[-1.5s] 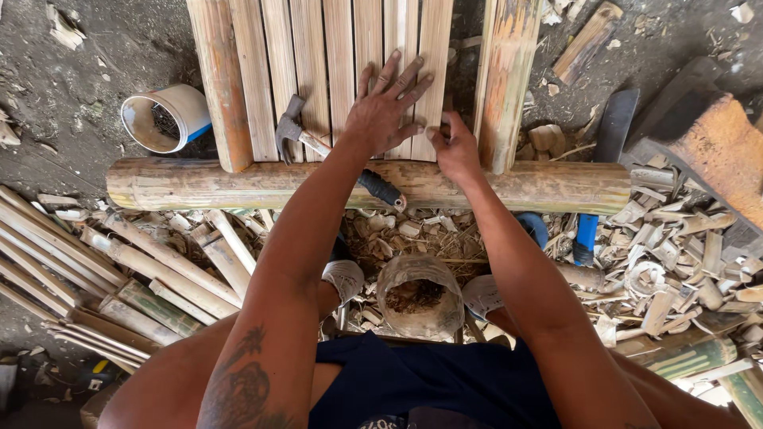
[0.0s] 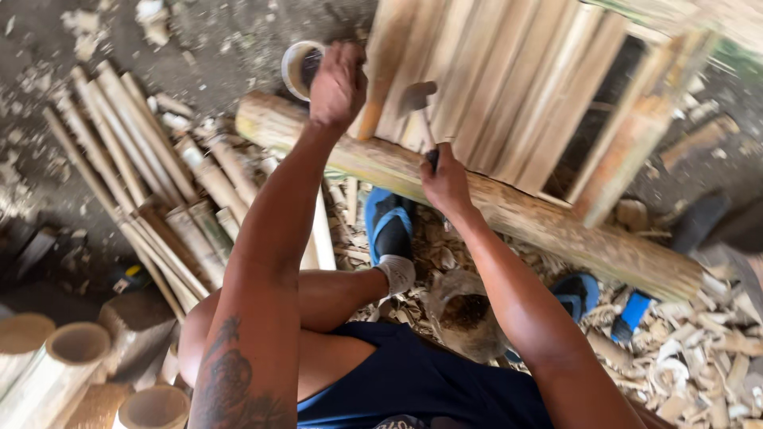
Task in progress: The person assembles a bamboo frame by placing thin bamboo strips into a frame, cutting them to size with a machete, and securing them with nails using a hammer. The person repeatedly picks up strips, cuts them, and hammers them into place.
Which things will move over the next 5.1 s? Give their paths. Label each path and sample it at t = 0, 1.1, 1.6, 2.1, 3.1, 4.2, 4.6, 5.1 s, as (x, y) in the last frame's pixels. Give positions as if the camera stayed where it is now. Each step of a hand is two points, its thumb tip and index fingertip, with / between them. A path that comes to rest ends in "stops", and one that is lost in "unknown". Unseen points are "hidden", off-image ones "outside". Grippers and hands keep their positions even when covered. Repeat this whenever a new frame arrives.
claw hammer with black grip: (428, 133) (420, 129) (464, 163) (561, 239) (564, 239) (539, 238) (498, 185) (391, 125)
left hand: (359, 72)/(362, 60) (320, 73)/(317, 62) (392, 98)/(394, 92) (517, 197)/(516, 193) (507, 193)/(505, 190) (495, 185)/(531, 170) (432, 118)/(445, 104) (321, 69)/(321, 59)
right hand: (422, 158)/(434, 153) (410, 148)/(417, 149) (462, 190)/(469, 185) (551, 266)/(561, 263) (552, 264)/(564, 259) (540, 267)/(551, 262) (490, 209)/(501, 208) (394, 148)/(405, 150)

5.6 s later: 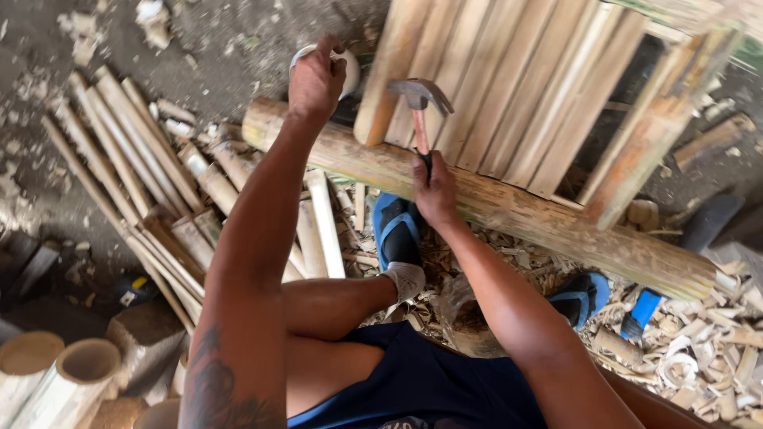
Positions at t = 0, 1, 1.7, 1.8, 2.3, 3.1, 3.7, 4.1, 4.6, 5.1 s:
claw hammer with black grip: (421, 133) (621, 37) (651, 39) (624, 45) (643, 25) (481, 220) stops
split brown bamboo strip: hidden hidden hidden hidden hidden (277, 223) (277, 223) (277, 223) (264, 244) (299, 270)
left hand: (341, 60)/(340, 51) (559, 8)/(545, 7) (552, 118)/(549, 60) (553, 119)/(550, 60) (544, 113)/(545, 63) (346, 178)/(341, 166) (348, 238)/(337, 217) (354, 233)/(316, 212) (286, 236)/(286, 220) (304, 224)/(309, 220)
right hand: (418, 159)/(425, 163) (598, 75)/(597, 81) (614, 71)/(617, 59) (605, 69)/(612, 62) (604, 68)/(603, 68) (456, 209)/(456, 197) (409, 238)/(405, 227) (412, 237)/(407, 224) (431, 229)/(428, 218) (438, 227)/(439, 214)

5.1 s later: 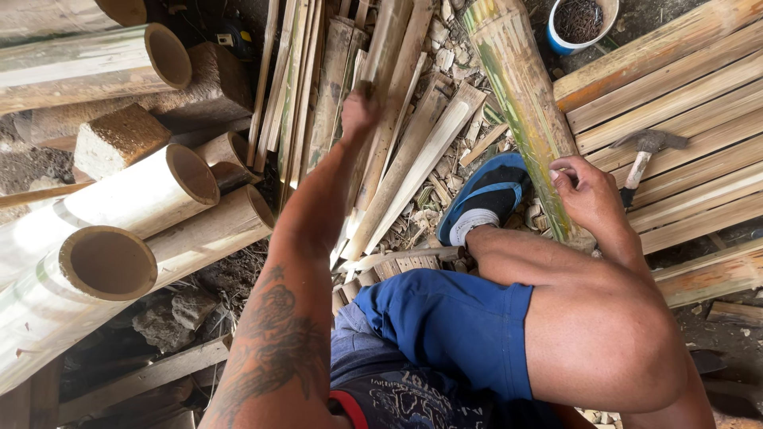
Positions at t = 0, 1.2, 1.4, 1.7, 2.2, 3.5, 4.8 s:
pale flat bamboo strip: (427, 161) (427, 161) (427, 161) (413, 157) (426, 153) (478, 114) (478, 114)
narrow pale bamboo strip: (399, 167) (399, 167) (399, 167) (407, 141) (473, 90) (520, 142) (520, 142)
long whitish bamboo strip: (379, 72) (395, 70) (397, 52) (397, 52) (397, 52) (427, 46) hidden
split brown bamboo strip: (384, 125) (376, 72) (376, 72) (376, 72) (376, 72) (376, 72) hidden
left hand: (373, 89)/(377, 90) (414, 147)/(404, 117) (422, 136)/(409, 105) (458, 100)/(431, 113) (461, 103)/(458, 87) (419, 120)/(404, 87) unknown
right hand: (551, 175)/(553, 166) (546, 181)/(546, 169) (546, 186)/(545, 172) (553, 184)/(553, 176) (570, 182)/(569, 175) (565, 184)/(563, 178) (714, 209)/(730, 203)

